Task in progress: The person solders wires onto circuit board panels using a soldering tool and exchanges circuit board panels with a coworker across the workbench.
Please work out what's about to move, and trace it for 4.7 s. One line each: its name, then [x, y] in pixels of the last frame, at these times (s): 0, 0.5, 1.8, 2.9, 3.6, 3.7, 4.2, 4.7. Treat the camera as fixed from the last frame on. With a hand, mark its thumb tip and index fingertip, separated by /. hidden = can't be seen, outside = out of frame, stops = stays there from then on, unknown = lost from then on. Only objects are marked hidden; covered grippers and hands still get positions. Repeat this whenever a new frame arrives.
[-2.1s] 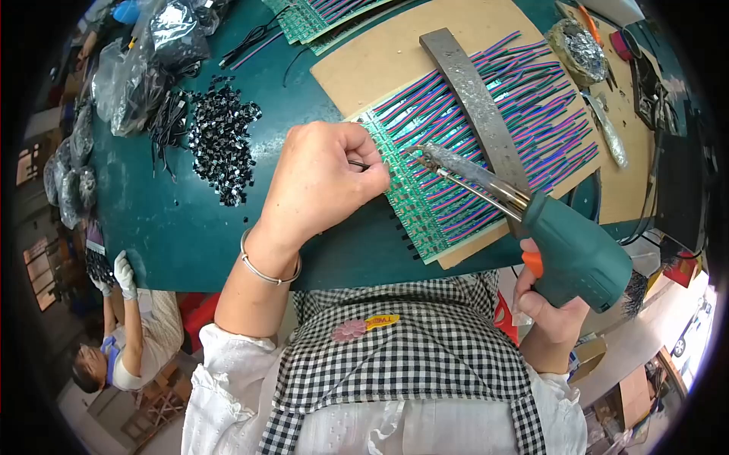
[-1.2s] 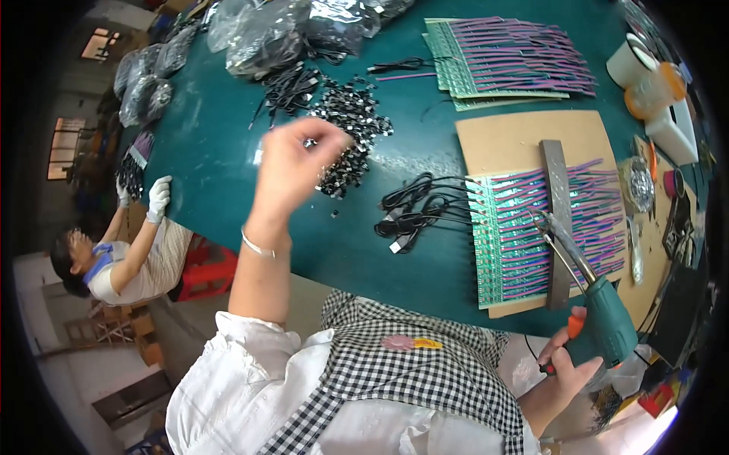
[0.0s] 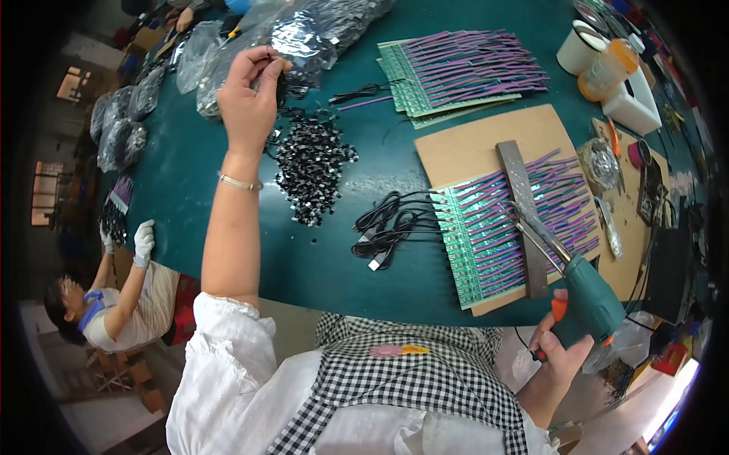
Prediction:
green soldering gun: [585, 289] [584, 287] [559, 240] [529, 247] [544, 306] [544, 306] [562, 304] [555, 315]
black USB cable: [280, 82] [393, 192] [449, 285] [440, 275] [436, 231] stops
left hand: [279, 60]/[278, 53] [388, 180]/[404, 153] [472, 297]/[468, 294] [460, 280]/[456, 281] [446, 231]/[440, 234] [445, 232]/[439, 234] unknown
right hand: [547, 331]/[567, 289] [548, 329]/[572, 285] [514, 293]/[534, 248] [486, 297]/[494, 285] [511, 351]/[532, 312] [515, 345]/[522, 333] [527, 348]/[549, 301] [518, 360]/[538, 317]

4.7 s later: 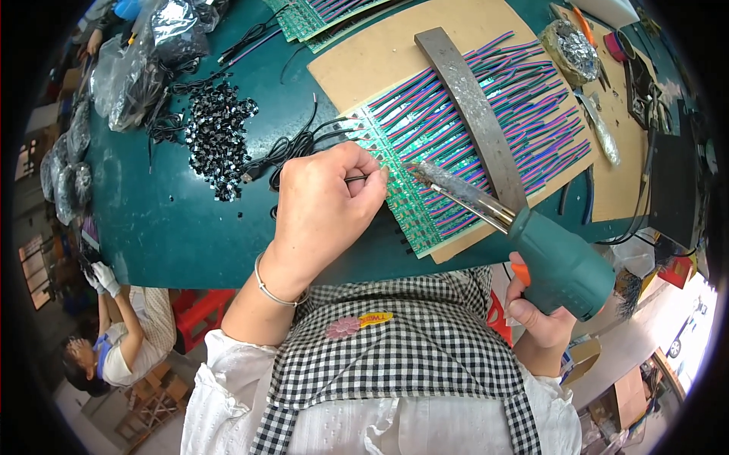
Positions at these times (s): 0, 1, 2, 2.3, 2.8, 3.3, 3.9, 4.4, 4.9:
green soldering gun: [547, 250] [554, 244] [583, 235] [586, 237] [573, 211] [540, 174] [545, 172] [532, 169] [535, 185]
black USB cable: [354, 177] [356, 178] [320, 211] stops
black USB cable: [279, 151] [279, 151] [279, 151] [297, 151] [286, 190] [402, 269] [384, 266] [391, 261] [352, 262]
left hand: [375, 170]/[369, 173] [382, 174]/[372, 176] [299, 192]/[296, 177] [314, 112]/[303, 110] [346, 165]/[342, 154] [430, 261]/[425, 260] [425, 261]/[420, 259] [432, 254]/[421, 255] [394, 248]/[387, 250]
right hand: [506, 313]/[524, 254] [516, 304]/[531, 243] [540, 297]/[557, 230] [540, 301]/[560, 231] [511, 275]/[544, 200] [454, 260]/[492, 183] [469, 243]/[497, 175] [459, 247]/[491, 176] [456, 259]/[487, 189]

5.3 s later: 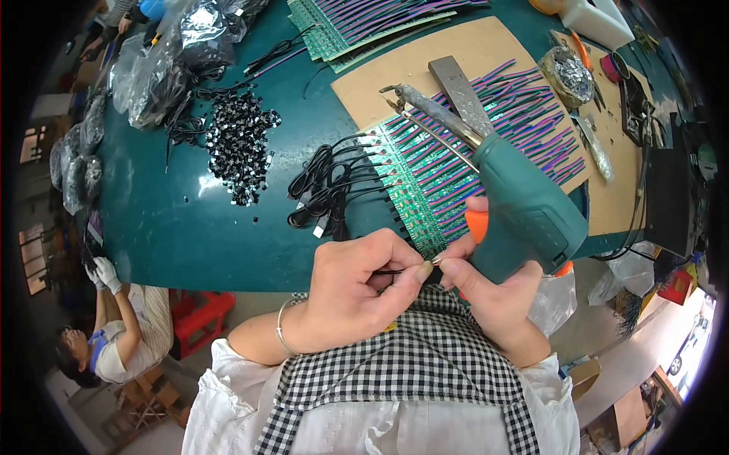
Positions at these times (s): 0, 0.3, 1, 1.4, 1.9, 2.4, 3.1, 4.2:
green soldering gun: [515, 191] [538, 207] [535, 264] [530, 262] [549, 260] [544, 270] [566, 262] [593, 220]
black USB cable: [387, 272] [364, 225] [374, 193] [373, 192] [375, 192] [380, 194] [380, 194] [317, 223]
left hand: [418, 267]/[411, 270] [395, 215]/[387, 221] [388, 188]/[383, 192] [385, 185]/[378, 190] [385, 187]/[378, 192] [392, 193]/[384, 196] [393, 194]/[386, 196] [261, 194]/[252, 169]
right hand: [446, 260]/[475, 200] [459, 274]/[489, 211] [495, 321]/[511, 272] [492, 320]/[508, 275] [512, 314]/[527, 262] [503, 326]/[525, 274] [530, 313]/[538, 257] [549, 277]/[570, 223]

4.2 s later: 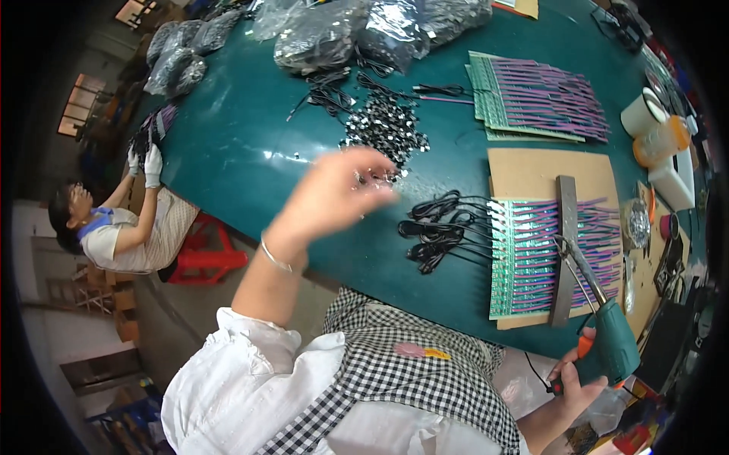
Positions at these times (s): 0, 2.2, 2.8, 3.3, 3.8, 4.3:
green soldering gun: [612, 330] [594, 293] [578, 284] [581, 285] [591, 322] [563, 363]
black USB cable: hidden [460, 305] [458, 296] [468, 299] [461, 261] [468, 260]
left hand: [389, 196]/[391, 171] [502, 304]/[503, 299] [498, 302]/[497, 302] [500, 305]/[500, 302] [492, 266]/[484, 265] [494, 261]/[487, 262]
right hand: [568, 361]/[594, 328] [527, 306]/[566, 280] [509, 315]/[550, 279] [514, 310]/[554, 276] [527, 340]/[563, 307] [518, 387]/[544, 359]

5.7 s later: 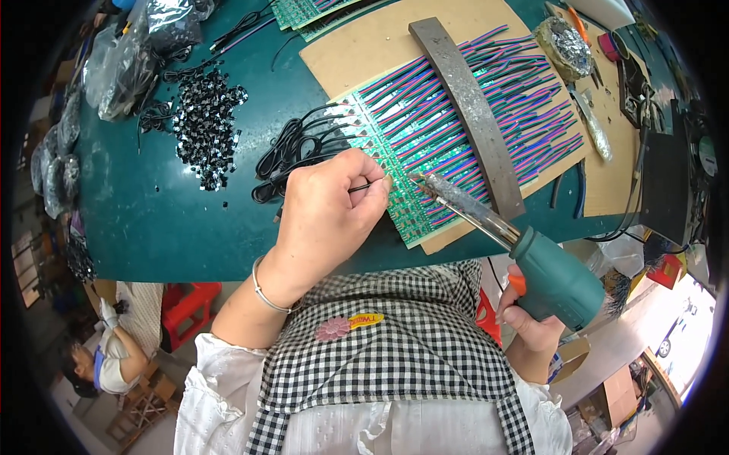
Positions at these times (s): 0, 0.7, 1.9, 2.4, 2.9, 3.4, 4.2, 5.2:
green soldering gun: [544, 268] [535, 267] [581, 242] [577, 225] [573, 230] [513, 187] [532, 188] [505, 188]
black USB cable: [358, 189] [363, 190] [332, 232] stops
black USB cable: hidden hidden [126, 131] [132, 120] [94, 213] [382, 266] [389, 281] [391, 262]
left hand: [382, 183]/[373, 183] [384, 185]/[371, 189] [227, 153]/[226, 151] [122, 129]/[122, 133] [183, 123]/[194, 119] [414, 248]/[413, 248] [414, 279]/[415, 279] [417, 250]/[413, 248]
right hand: [498, 319]/[523, 265] [495, 312]/[517, 258] [535, 294]/[551, 238] [531, 282]/[548, 226] [516, 286]/[536, 223] [444, 262]/[473, 196] [456, 260]/[483, 195] [445, 259]/[474, 194]

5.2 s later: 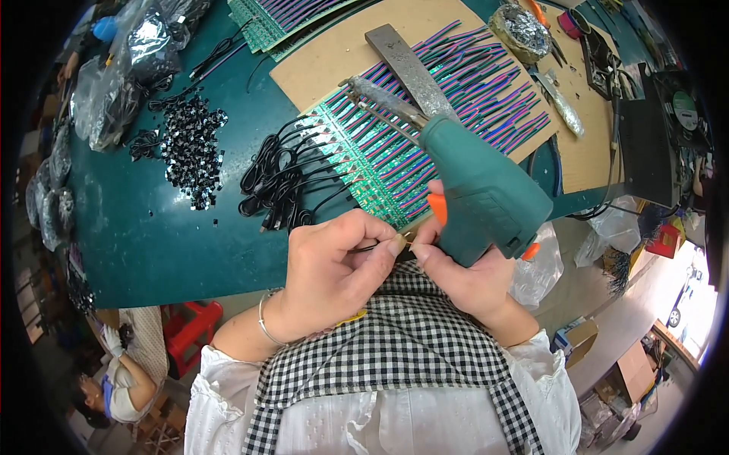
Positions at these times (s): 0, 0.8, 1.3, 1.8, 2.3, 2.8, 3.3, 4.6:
green soldering gun: [473, 173] [538, 191] [523, 248] [512, 250] [534, 254] [541, 251] [555, 240] [528, 256]
black USB cable: [362, 249] [329, 201] [339, 189] [338, 188] [339, 189] [358, 187] [280, 218] [336, 193]
left hand: [395, 242]/[390, 240] [356, 194]/[352, 197] [358, 185]/[350, 190] [358, 187]/[351, 190] [358, 187]/[351, 190] [364, 190]/[360, 186] [368, 189]/[368, 185] [362, 187]/[353, 189]
right hand: [424, 249]/[443, 183] [470, 251]/[494, 188] [487, 300]/[500, 259] [482, 302]/[492, 257] [493, 307]/[513, 252] [501, 304]/[517, 248] [517, 289]/[531, 237] [490, 308]/[504, 262]

